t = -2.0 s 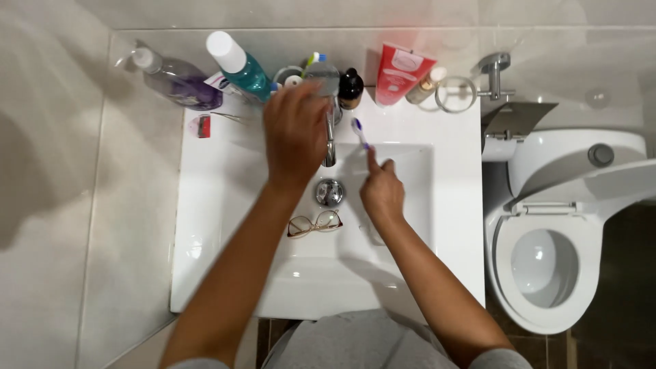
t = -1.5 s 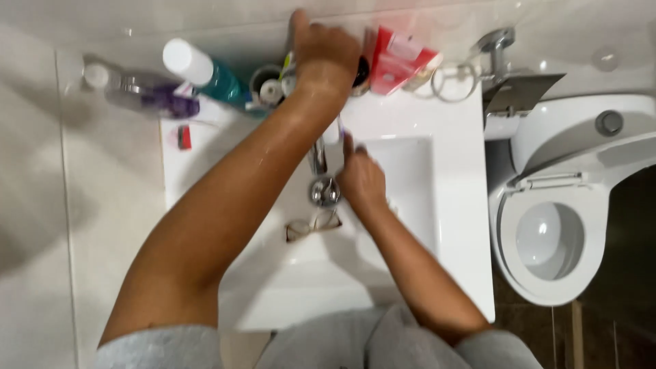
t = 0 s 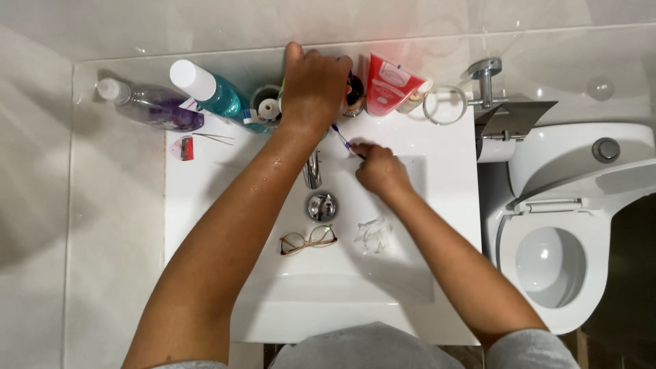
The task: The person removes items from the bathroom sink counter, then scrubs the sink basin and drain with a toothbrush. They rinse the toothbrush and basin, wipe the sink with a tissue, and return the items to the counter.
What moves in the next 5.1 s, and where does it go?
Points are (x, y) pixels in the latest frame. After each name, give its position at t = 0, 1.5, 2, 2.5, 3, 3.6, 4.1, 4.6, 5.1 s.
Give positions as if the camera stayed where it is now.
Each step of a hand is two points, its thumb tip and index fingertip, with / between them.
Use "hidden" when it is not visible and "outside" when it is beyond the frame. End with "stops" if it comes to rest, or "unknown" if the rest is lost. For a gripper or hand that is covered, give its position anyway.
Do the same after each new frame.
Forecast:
purple and white toothbrush: (350, 147) (330, 223) stops
crumpled white tissue: (373, 236) hidden hidden (361, 128) hidden hidden (453, 102) (410, 118) hidden
small dark bottle: (353, 94) (342, 52) hidden hidden hidden (327, 96) stops
red squeeze tube: (390, 85) (390, 85) (390, 85) (390, 85) (410, 64) (361, 79) (344, 89) (345, 84) (347, 79)
small beige bottle with white cap: (414, 98) (414, 98) (414, 98) (414, 98) (414, 98) (400, 52) (392, 69) (385, 84) (385, 84)
left hand: (338, 80)/(337, 78) (330, 44)/(325, 30) (336, 85)/(346, 79) (322, 80)/(329, 81) (379, 66)/(385, 57) (409, 68)/(414, 76) (390, 83)/(396, 89) (394, 66)/(389, 68) (256, 131)/(258, 93)
right hand: (366, 170)/(349, 144) (335, 115)/(331, 97) (331, 162)/(329, 141) (359, 155)/(349, 134) (336, 164)/(364, 118) (363, 162)/(397, 117) (389, 139)/(445, 106) (361, 163)/(398, 128) (308, 169)/(297, 151)

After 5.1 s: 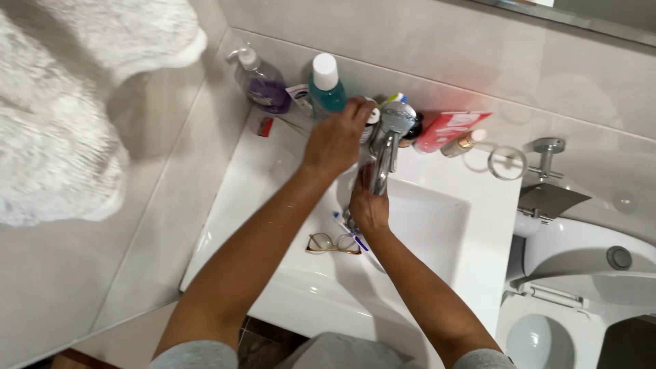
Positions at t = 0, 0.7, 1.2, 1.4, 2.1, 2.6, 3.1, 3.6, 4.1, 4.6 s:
gray patterned cup: (367, 121) (349, 143) (329, 154) (309, 124) (317, 127) (322, 129) (355, 239) (365, 203) (371, 223) (381, 217)
bunch of toothbrushes and toothpaste: (373, 114) (353, 162) (311, 202) (299, 138) (304, 112) (268, 144) (239, 171) stops
chrome faucet handle: (398, 119) (398, 119) (398, 119) (398, 119) (398, 119) (398, 119) (398, 119) (401, 116) (398, 97) (401, 104)
left hand: (350, 134)/(369, 105) (349, 160)/(338, 141) (319, 164)/(318, 163) (314, 146)/(300, 128) (322, 118)/(315, 99) (268, 128)/(255, 124) (331, 168)/(322, 135) (406, 138)/(416, 104) (387, 192)/(387, 185) (375, 200)/(384, 197)
right hand: (363, 187)/(361, 168) (344, 182)/(357, 164) (321, 166)/(329, 144) (321, 151)/(343, 126) (305, 145)/(322, 111) (304, 147)/(327, 111) (349, 221)/(355, 220) (357, 226)/(369, 190) (369, 223)/(377, 200) (387, 130)/(400, 126)

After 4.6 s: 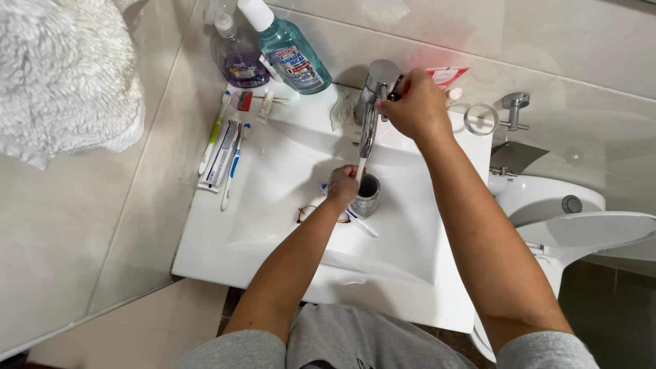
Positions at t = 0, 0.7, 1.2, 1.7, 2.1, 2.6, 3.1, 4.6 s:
purple and white toothbrush: (353, 215) (344, 217) (371, 207) (365, 219) (363, 209) (363, 207) (405, 202) (334, 170)
gray patterned cup: (365, 194) (361, 180) (323, 190) (354, 208) (352, 204) (349, 208) (331, 185) (374, 194)
left hand: (358, 177)/(366, 173) (367, 200)/(355, 169) (312, 202)/(336, 172) (340, 214)/(375, 192) (346, 222)/(370, 194) (341, 218)/(367, 194) (334, 201)/(340, 167) (367, 174)/(356, 192)
right hand: (378, 103)/(390, 99) (354, 230)/(357, 227) (387, 217)/(384, 214) (371, 231)/(361, 214) (374, 221)/(364, 207) (371, 221)/(360, 205) (417, 215)/(411, 205) (372, 209)/(379, 188)

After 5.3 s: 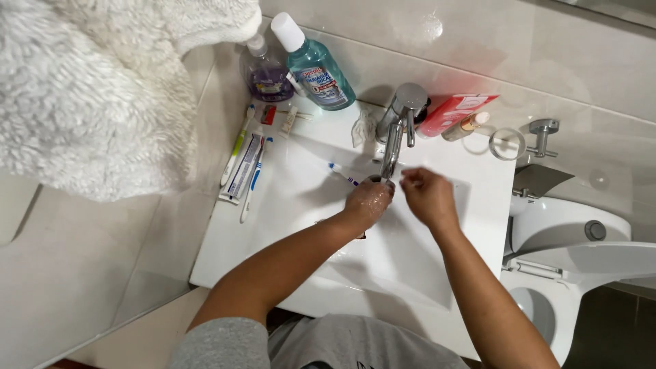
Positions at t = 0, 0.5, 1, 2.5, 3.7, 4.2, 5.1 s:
purple and white toothbrush: (353, 181) (353, 181) (353, 181) (353, 181) (353, 181) (353, 181) (363, 153)
crumpled white tissue: (363, 130) (363, 130) (348, 101) hidden (351, 108) (392, 178) (403, 184)
gray patterned cup: (377, 187) (358, 213) (289, 211) (306, 183) (264, 140) (297, 200) (335, 225)
teal mouthwash bottle: (318, 74) (318, 74) (318, 74) (318, 74) (318, 74) (318, 74) (303, 151)
chrome faucet handle: (411, 100) (397, 95) stops
left hand: (386, 194)/(386, 197) (352, 202)/(351, 194) (277, 209)/(292, 209) (300, 180)/(314, 178) (289, 169)/(263, 156) (297, 225)/(312, 192) (318, 143)/(314, 138)
right hand: (405, 184)/(404, 177) (371, 158)/(371, 158) (312, 122)/(337, 104) (365, 205)/(363, 209) (320, 131)/(333, 115) (357, 203)/(358, 189) (359, 168)/(354, 154)

